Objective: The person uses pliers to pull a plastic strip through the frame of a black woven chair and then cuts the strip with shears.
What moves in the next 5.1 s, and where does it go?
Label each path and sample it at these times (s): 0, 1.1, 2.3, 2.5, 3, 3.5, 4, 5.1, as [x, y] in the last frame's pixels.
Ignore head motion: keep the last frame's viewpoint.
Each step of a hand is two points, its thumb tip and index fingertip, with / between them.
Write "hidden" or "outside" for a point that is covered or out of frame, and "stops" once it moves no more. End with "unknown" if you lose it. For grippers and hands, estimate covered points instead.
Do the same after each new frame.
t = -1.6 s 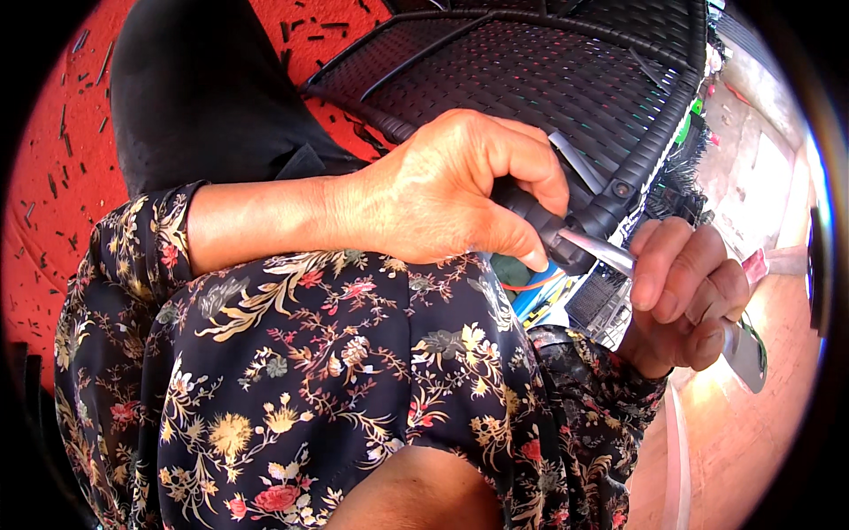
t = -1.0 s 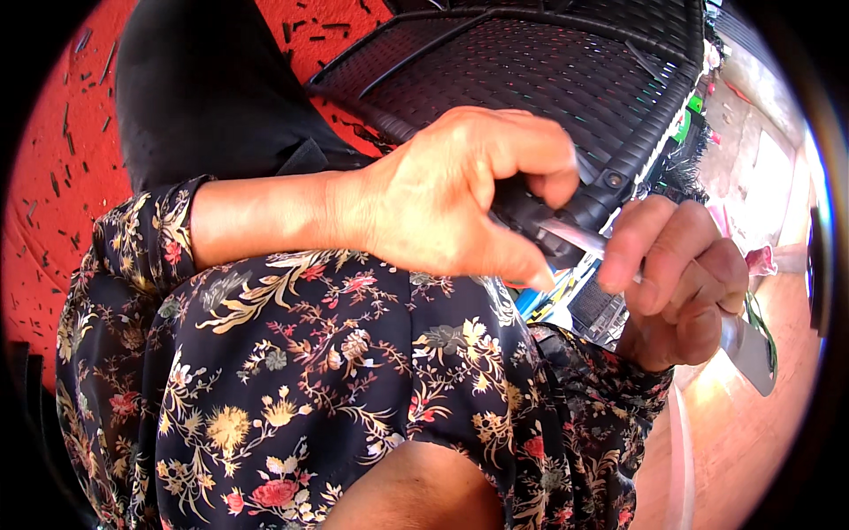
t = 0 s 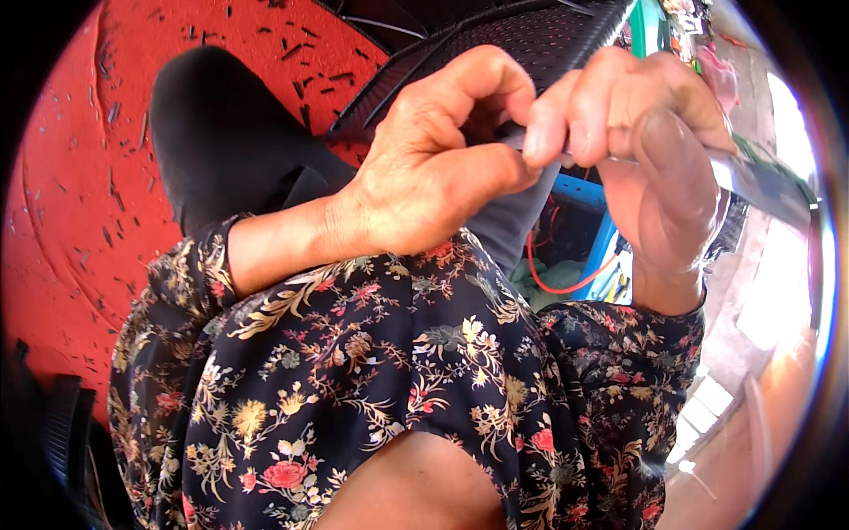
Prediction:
black woven chair: [511, 33] [494, 0] [494, 32] [496, 26] [511, 16] outside outside [435, 26]
flat metal weaving tool: [696, 164] [540, 167] [596, 216] [603, 178] [509, 174] [502, 111] [476, 104] [541, 164]
left hand: [532, 164]/[531, 119] [527, 137]/[531, 91] [533, 180]/[546, 154] [529, 178]/[534, 147] [496, 162]/[501, 114] [451, 92]/[457, 53] [478, 84]/[434, 80] [365, 31]/[366, 40]
right hand: [695, 134]/[622, 155] [539, 154]/[542, 128] [580, 147]/[566, 144] [632, 143]/[577, 130] [531, 144]/[514, 132] [488, 105]/[478, 114] [479, 76]/[461, 82] [573, 142]/[565, 127]

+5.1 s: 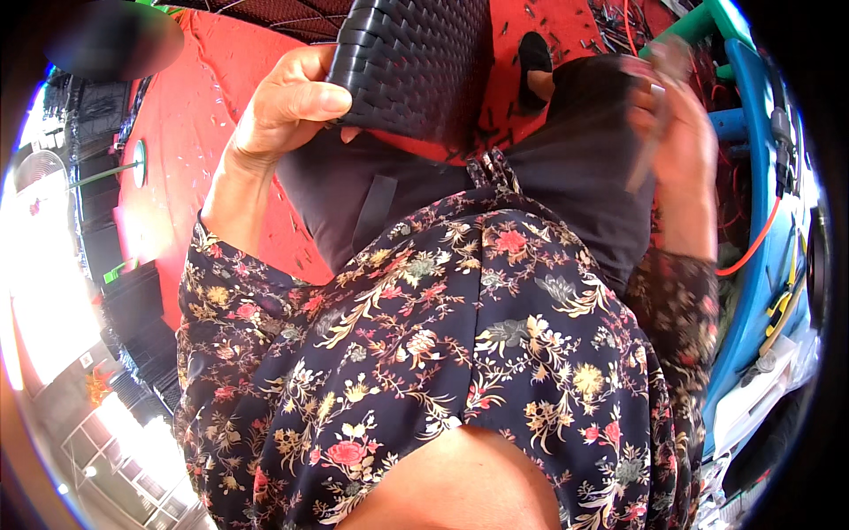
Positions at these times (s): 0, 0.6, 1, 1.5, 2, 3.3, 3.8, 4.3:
black woven chair: [405, 53] outside outside [479, 38] [498, 41] [561, 26] outside outside
left hand: [343, 95]/[376, 90] [393, 94]/[414, 80] [521, 143]/[528, 92] [601, 186]/[606, 131] [622, 208]/[629, 150] [576, 193]/[559, 120] [443, 117]/[454, 122] [488, 122]/[492, 122]
right hand: [669, 85]/[655, 72] [804, 272]/[812, 271] [749, 140]/[733, 76] [666, 195]/[653, 136] [686, 223]/[668, 176] [696, 184]/[698, 105] unknown

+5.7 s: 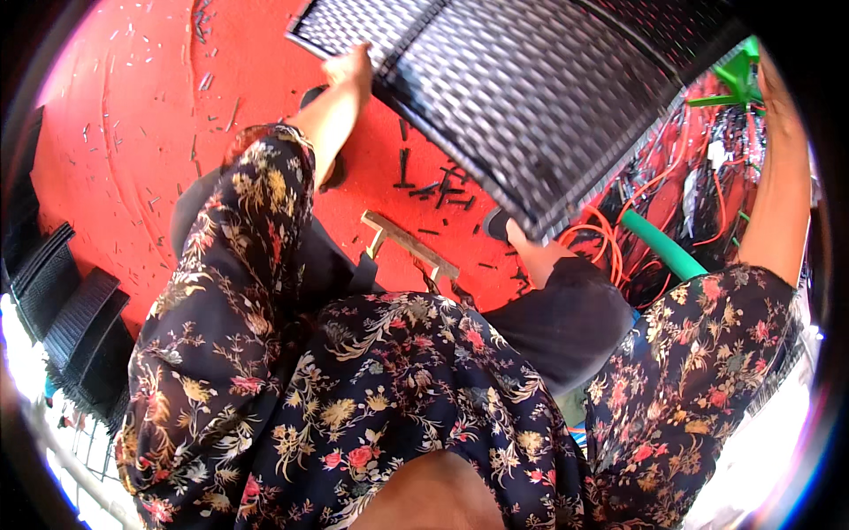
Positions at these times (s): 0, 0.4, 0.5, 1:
black woven chair: [531, 79] [433, 110] [419, 108] [400, 53]
left hand: [368, 47]/[348, 66] [340, 53]/[330, 76] [347, 66]/[329, 80] [400, 119]/[396, 91]

